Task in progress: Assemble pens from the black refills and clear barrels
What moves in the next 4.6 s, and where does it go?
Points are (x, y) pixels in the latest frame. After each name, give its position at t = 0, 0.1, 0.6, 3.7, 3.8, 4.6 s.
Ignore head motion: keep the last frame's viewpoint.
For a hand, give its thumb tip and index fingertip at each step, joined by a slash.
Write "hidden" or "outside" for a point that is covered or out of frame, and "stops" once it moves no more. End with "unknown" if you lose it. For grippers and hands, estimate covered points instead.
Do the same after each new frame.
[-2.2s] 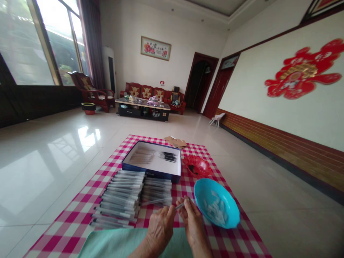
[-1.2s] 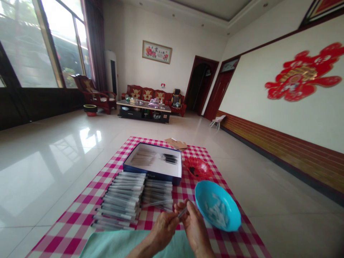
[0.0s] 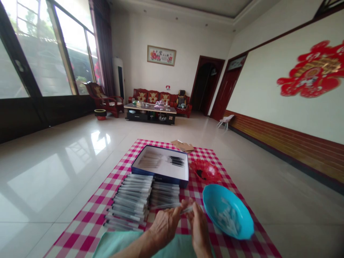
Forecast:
clear pen with black refill: (182, 212) (180, 205) (172, 196) hidden hidden hidden
clear pen barrel: hidden hidden hidden (154, 162) (155, 164) (161, 181)
left hand: (177, 218)/(183, 209) (174, 210)/(178, 207) (169, 198)/(172, 197) (153, 166)/(154, 165) (153, 164)/(155, 164) (163, 180)/(166, 185)
right hand: (196, 203)/(192, 198) (197, 204)/(195, 198) (181, 208)/(185, 199) unknown

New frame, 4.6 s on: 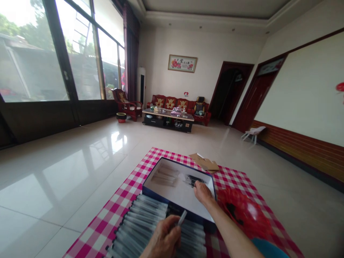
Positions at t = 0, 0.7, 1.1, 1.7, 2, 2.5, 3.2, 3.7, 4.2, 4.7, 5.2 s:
clear pen barrel: (180, 221) (181, 224) (190, 238) outside outside outside outside outside outside outside outside
black pen refill: hidden (192, 184) (201, 202) outside outside hidden hidden hidden hidden hidden hidden
left hand: (184, 223)/(186, 228) (183, 224)/(184, 233) (193, 235)/(198, 235) outside outside outside outside outside outside outside outside
right hand: (192, 189)/(194, 186) (190, 186)/(192, 184) (203, 194)/(204, 185) outside/(263, 246) outside outside outside outside outside outside outside

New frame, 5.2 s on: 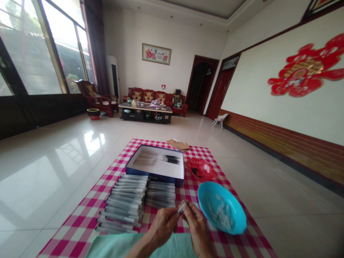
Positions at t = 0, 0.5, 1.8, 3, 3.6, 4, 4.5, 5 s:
clear pen barrel: (178, 212) (173, 215) hidden (172, 210) (180, 204) (181, 208) (180, 210) (177, 215)
translucent pen cap: (182, 207) (189, 204) hidden hidden hidden hidden hidden hidden
small black end plug: hidden hidden hidden (199, 169) (185, 201) (185, 206) (183, 208) (180, 213)
right hand: (185, 206)/(181, 204) (190, 203)/(187, 202) (197, 170)/(197, 169) (198, 167)/(197, 168) (189, 198)/(187, 195) (188, 205)/(185, 201) (186, 207)/(183, 205) (181, 214)/(180, 213)

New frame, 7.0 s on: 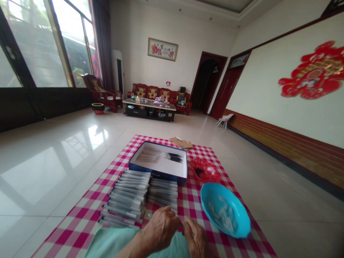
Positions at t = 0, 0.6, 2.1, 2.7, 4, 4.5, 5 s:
clear pen barrel: (181, 222) (177, 207) (174, 222) (179, 217) (180, 224) (181, 221) (177, 221)
translucent pen cap: hidden hidden hidden (198, 203) (189, 217) (187, 216) (183, 218)
left hand: (178, 224)/(175, 231) (175, 211)/(179, 210) (182, 215)/(179, 223) (185, 214)/(186, 210) (183, 224)/(184, 232) (187, 220)/(184, 236) (179, 223)/(187, 221)

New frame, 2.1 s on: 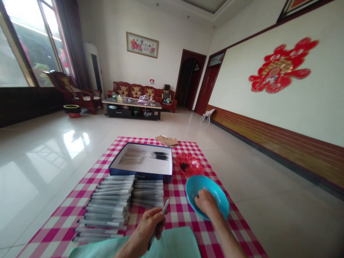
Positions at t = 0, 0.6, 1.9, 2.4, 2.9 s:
clear pen barrel: (159, 221) (163, 215) (164, 222) (165, 219) (162, 219)
translucent pen cap: hidden (181, 197) (172, 213) (170, 213) (168, 215)
left hand: (166, 213)/(164, 221) (168, 211)/(171, 206) (167, 221)/(168, 229) (170, 217)/(168, 234) (163, 221)/(171, 218)
right hand: (197, 196)/(198, 199) (184, 199)/(181, 195) (177, 211)/(170, 207) (174, 208)/(170, 206) (172, 211)/(169, 206)

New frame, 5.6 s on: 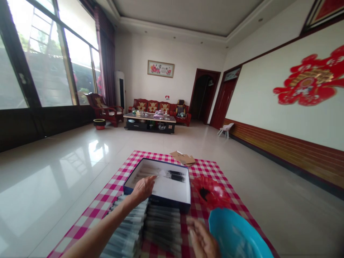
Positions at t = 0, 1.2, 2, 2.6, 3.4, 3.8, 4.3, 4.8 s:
clear pen barrel: (155, 178) (153, 196) (155, 204) (164, 218) (177, 245) (177, 245) (179, 249) (180, 250)
black pen refill: hidden (173, 176) (171, 188) (183, 194) (197, 228) (187, 237) hidden hidden
left hand: (152, 183)/(156, 179) (150, 200)/(156, 196) (154, 207)/(158, 204) (167, 221)/(173, 213) (179, 252)/(187, 254) (182, 252)/(189, 248) (184, 252)/(189, 247) (185, 250)/(189, 257)

